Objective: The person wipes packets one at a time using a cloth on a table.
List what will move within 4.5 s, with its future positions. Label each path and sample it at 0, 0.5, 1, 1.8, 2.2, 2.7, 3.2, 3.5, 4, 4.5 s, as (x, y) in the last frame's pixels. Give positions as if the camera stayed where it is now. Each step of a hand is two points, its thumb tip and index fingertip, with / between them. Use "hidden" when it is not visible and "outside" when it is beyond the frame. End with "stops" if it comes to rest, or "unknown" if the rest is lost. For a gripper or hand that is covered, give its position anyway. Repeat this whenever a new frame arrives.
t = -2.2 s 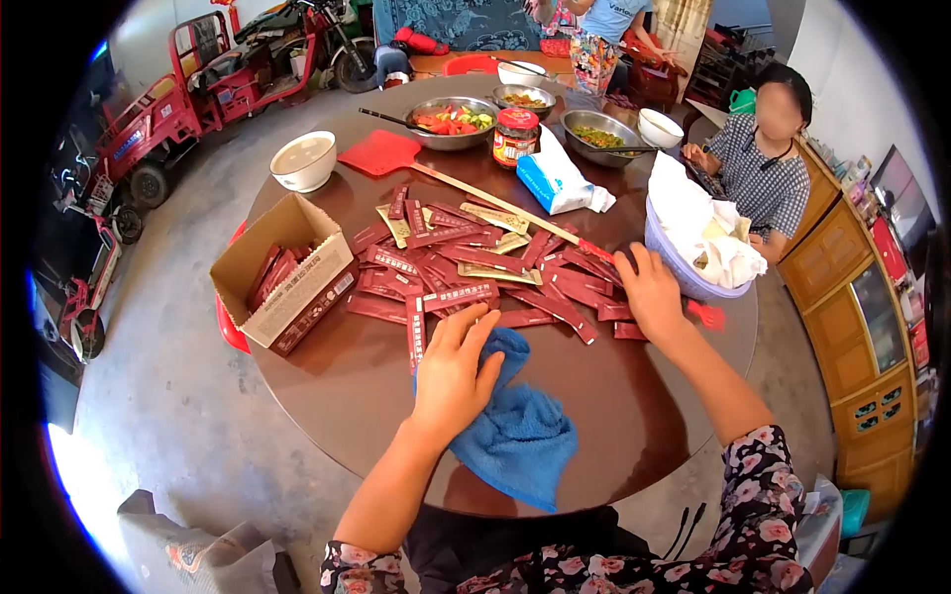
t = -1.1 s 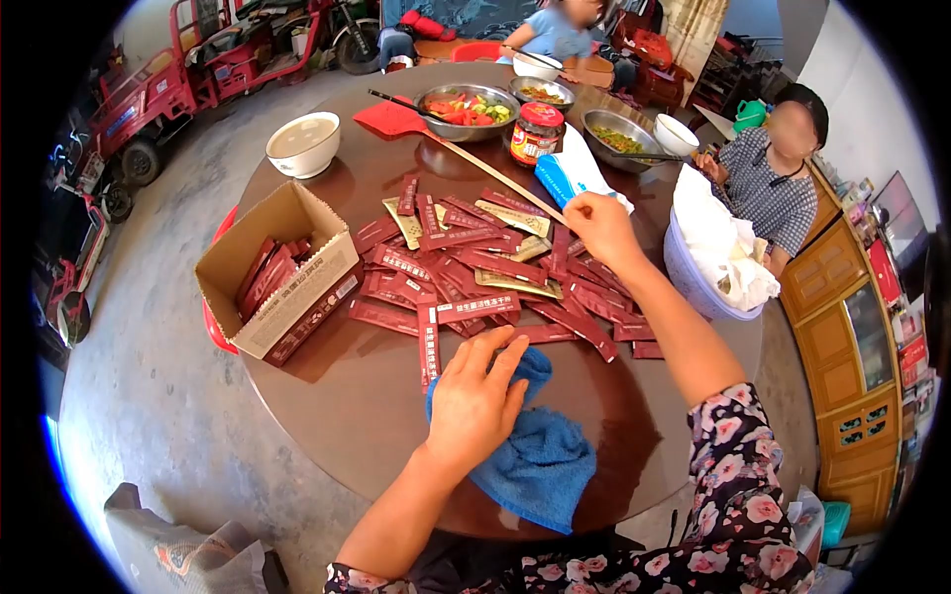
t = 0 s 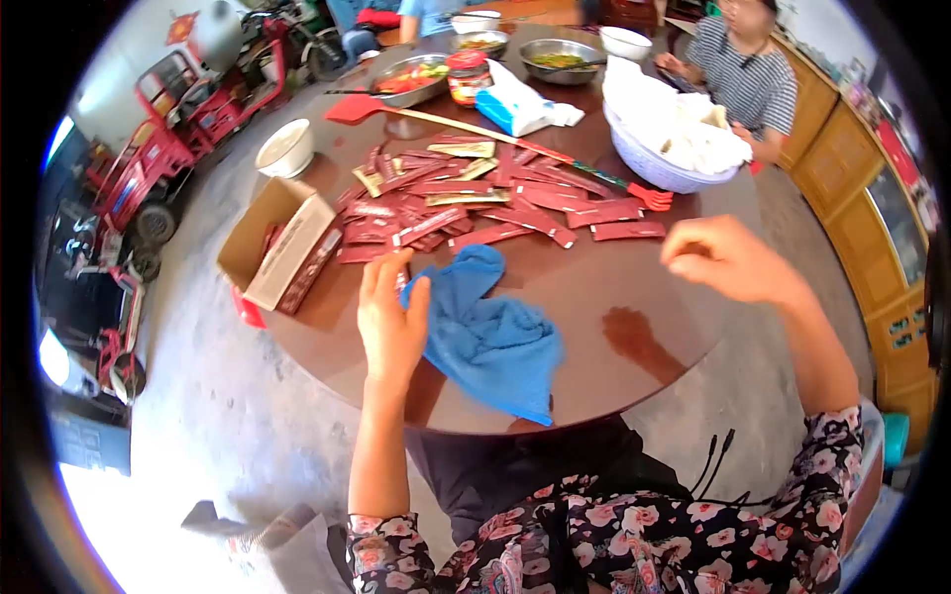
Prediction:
blue cloth: (490, 339) (490, 339) (477, 300) (492, 259) (505, 258) (516, 251) (526, 249) (520, 249) (489, 277) (481, 291)
dark red stick packet: (403, 278) (403, 278) (403, 278) (377, 240) (461, 211) (472, 248) (477, 235) (463, 223) (435, 240) (410, 263)
left hand: (422, 280)/(407, 253) (423, 321)/(407, 321) (512, 266)/(506, 239) (389, 266)/(390, 274) (458, 240)/(470, 252) (477, 264)/(481, 279) (468, 263)/(479, 273) (464, 259)/(476, 264) (425, 253)/(431, 255) (376, 263)/(390, 267)
right hand: (681, 267)/(680, 264) (402, 310)/(412, 305) (457, 273)/(445, 263) (457, 261)/(471, 244) (460, 245)/(467, 251) (478, 253)/(493, 241) (472, 249)/(483, 234) (470, 255)/(479, 241) (450, 282)/(459, 270) (453, 305)/(458, 299)

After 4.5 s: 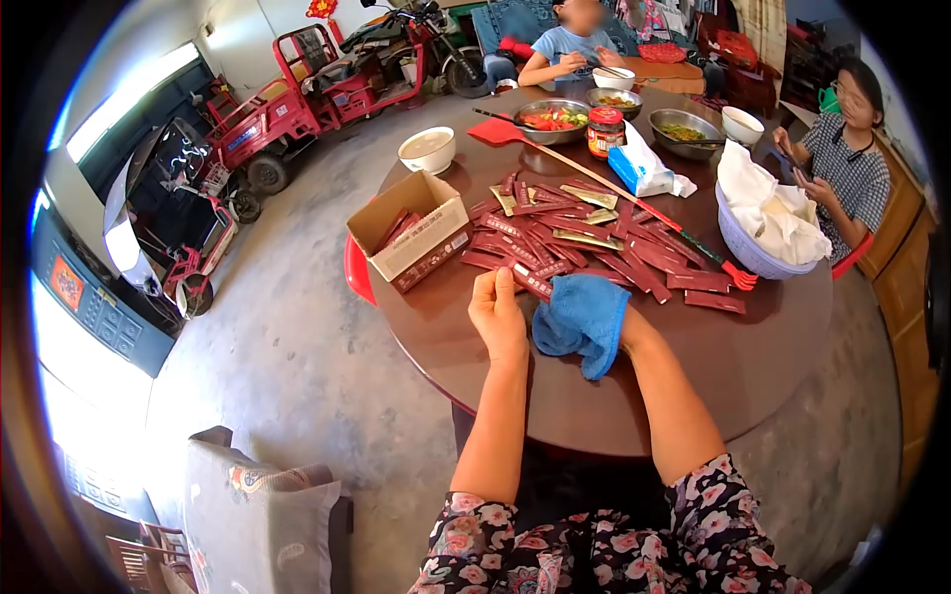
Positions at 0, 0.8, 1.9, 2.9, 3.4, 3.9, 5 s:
blue cloth: (582, 319) (582, 321) (592, 319) (606, 299) (604, 298) (611, 303) (615, 291)
dark red stick packet: (529, 279) (500, 270) (394, 176) hidden hidden hidden hidden
dark red stick packet: (553, 270) (553, 270) (553, 270) (553, 270) (558, 289) (589, 234) (614, 282)
left hand: (504, 269)/(514, 276) (506, 268)/(516, 270) (396, 203)/(400, 189) (518, 297)/(511, 285) (523, 308)/(512, 292) (557, 267)/(563, 279) (582, 302)/(580, 317)
right hand: (558, 324)/(563, 320) (558, 311)/(558, 306) (570, 281)/(560, 285) (580, 293)/(584, 282) (579, 290)/(584, 283) (569, 283)/(569, 286) (589, 295)/(596, 289)

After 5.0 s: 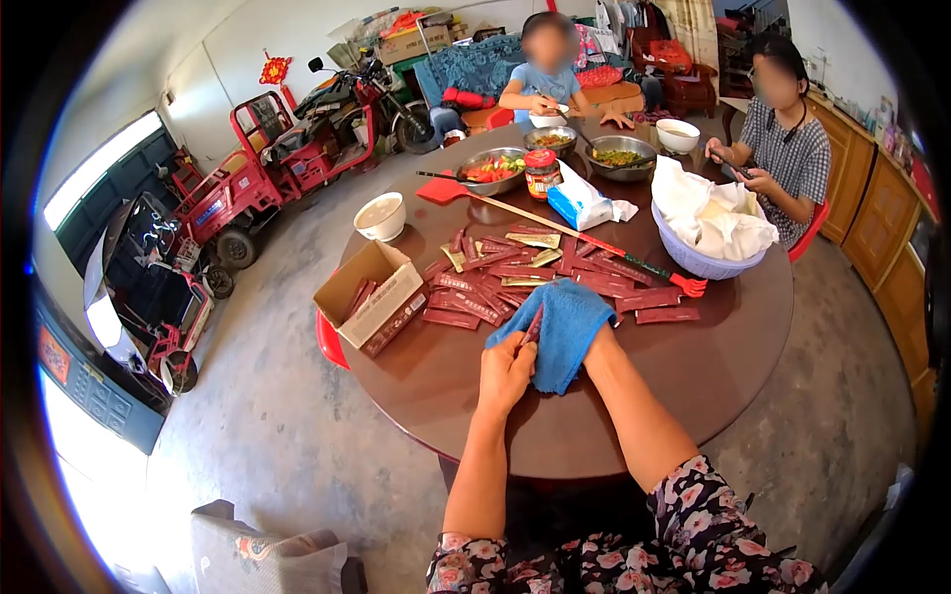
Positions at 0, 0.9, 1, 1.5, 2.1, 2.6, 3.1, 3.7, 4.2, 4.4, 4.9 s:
blue cloth: (562, 327) (570, 321) (559, 331) (544, 345) (528, 362) (536, 357) stops
dark red stick packet: (533, 325) (522, 308) (523, 307) (495, 323) (460, 341) (465, 324) (455, 332) (461, 324) (461, 322) (441, 321) hidden
left hand: (532, 342)/(534, 356) (523, 333)/(533, 339) (528, 334)/(538, 343) (497, 325)/(503, 332) (452, 327)/(464, 344) (491, 321)/(500, 328) (469, 324)/(482, 333) (488, 323)/(498, 329) (483, 325)/(489, 314) (465, 325)/(467, 309) (357, 280)/(351, 260)
right hand: (539, 335)/(545, 327) (537, 319)/(546, 321) (520, 334)/(528, 339) (520, 347)/(528, 339) (506, 363)/(510, 359) (509, 347)/(506, 349) (513, 326)/(507, 336) (509, 334)/(499, 336) (509, 344)/(505, 347) (509, 334)/(503, 342) (522, 319)/(522, 332)

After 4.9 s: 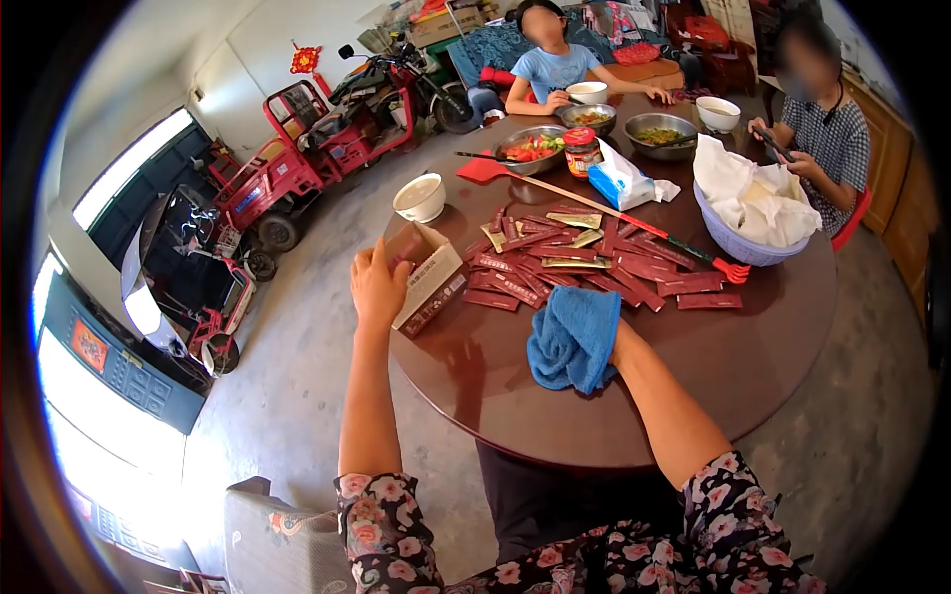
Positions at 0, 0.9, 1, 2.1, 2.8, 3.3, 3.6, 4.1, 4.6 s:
blue cloth: (574, 339) (577, 333) (577, 333) (578, 331) (599, 316) (599, 318) (602, 316) (583, 328) (604, 316)
dark red stick packet: (490, 300) (490, 300) (496, 302) (551, 291) (566, 314) (566, 302) (570, 300) (558, 286) (579, 317)
left hand: (393, 261)/(388, 242) (484, 319)/(485, 297) (483, 317)/(485, 296) (561, 327)/(566, 324) (563, 326)/(569, 334) (553, 322)/(561, 329) (557, 321)/(566, 327) (554, 318)/(565, 330) (573, 330)/(576, 347)
right hand: (560, 301)/(560, 315) (566, 290)/(559, 304) (566, 290)/(559, 304) (552, 323)/(550, 328) (588, 279)/(585, 281) (592, 275)/(588, 279) (596, 272)/(589, 277) (549, 307)/(551, 324) (580, 298)/(582, 302)

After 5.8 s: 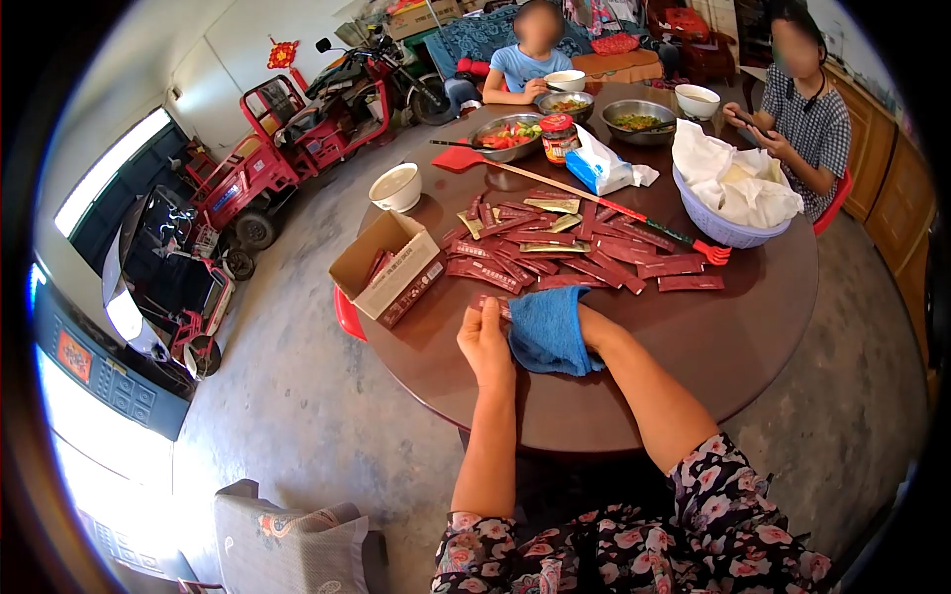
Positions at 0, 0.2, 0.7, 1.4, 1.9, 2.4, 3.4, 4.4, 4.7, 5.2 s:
blue cloth: (551, 331) (552, 332) (553, 328) (556, 323) (563, 322) (566, 318) (567, 310) (593, 291) (564, 305) (561, 324)
dark red stick packet: (493, 307) (483, 310) (470, 303) (396, 258) hidden hidden hidden hidden hidden hidden
dark red stick packet: hidden hidden hidden hidden hidden hidden (547, 266) (558, 279) (536, 263) (508, 289)
left hand: (489, 297)/(502, 304) (467, 299)/(483, 304) (481, 300)/(492, 308) (412, 267)/(415, 259) (456, 273)/(462, 254) (480, 284)/(482, 273) (544, 307)/(553, 305) (548, 306)/(559, 322) (546, 305)/(557, 313) (513, 294)/(519, 307)
right hand: (522, 331)/(520, 329) (527, 331)/(526, 333) (539, 309)/(535, 314) (541, 293)/(543, 301) (544, 281)/(546, 303) (551, 275)/(547, 292) (531, 305)/(534, 308) (559, 277)/(562, 276) (539, 306)/(545, 310) (533, 307)/(530, 314)

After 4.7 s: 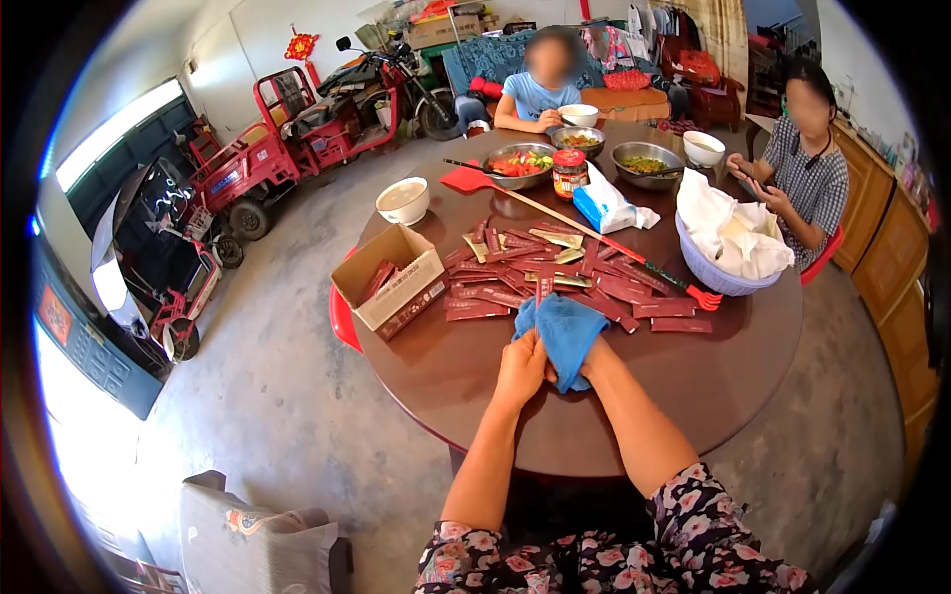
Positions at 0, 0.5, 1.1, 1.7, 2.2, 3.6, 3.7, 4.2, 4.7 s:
blue cloth: (565, 336) (558, 354) (552, 363) (559, 356) (568, 350) (551, 339) (551, 340) (561, 336) (567, 328)
dark red stick packet: (542, 294) (514, 315) (489, 335) (492, 319) (516, 280) (516, 278) (517, 276) (505, 285) (557, 291)
left hand: (548, 334)/(556, 343) (518, 321)/(522, 333) (460, 321)/(478, 323) (510, 317)/(513, 318) (526, 278)/(533, 282) (517, 282)/(529, 287) (528, 288)/(532, 287) (510, 283)/(517, 289) (549, 318)/(548, 320)
right hand: (541, 334)/(546, 339) (533, 335)/(529, 341) (531, 349)/(530, 351) (540, 328)/(537, 332) (555, 322)/(555, 329) (538, 317)/(537, 321) (540, 315)/(537, 320) (559, 302)/(553, 306) (552, 303)/(550, 307)

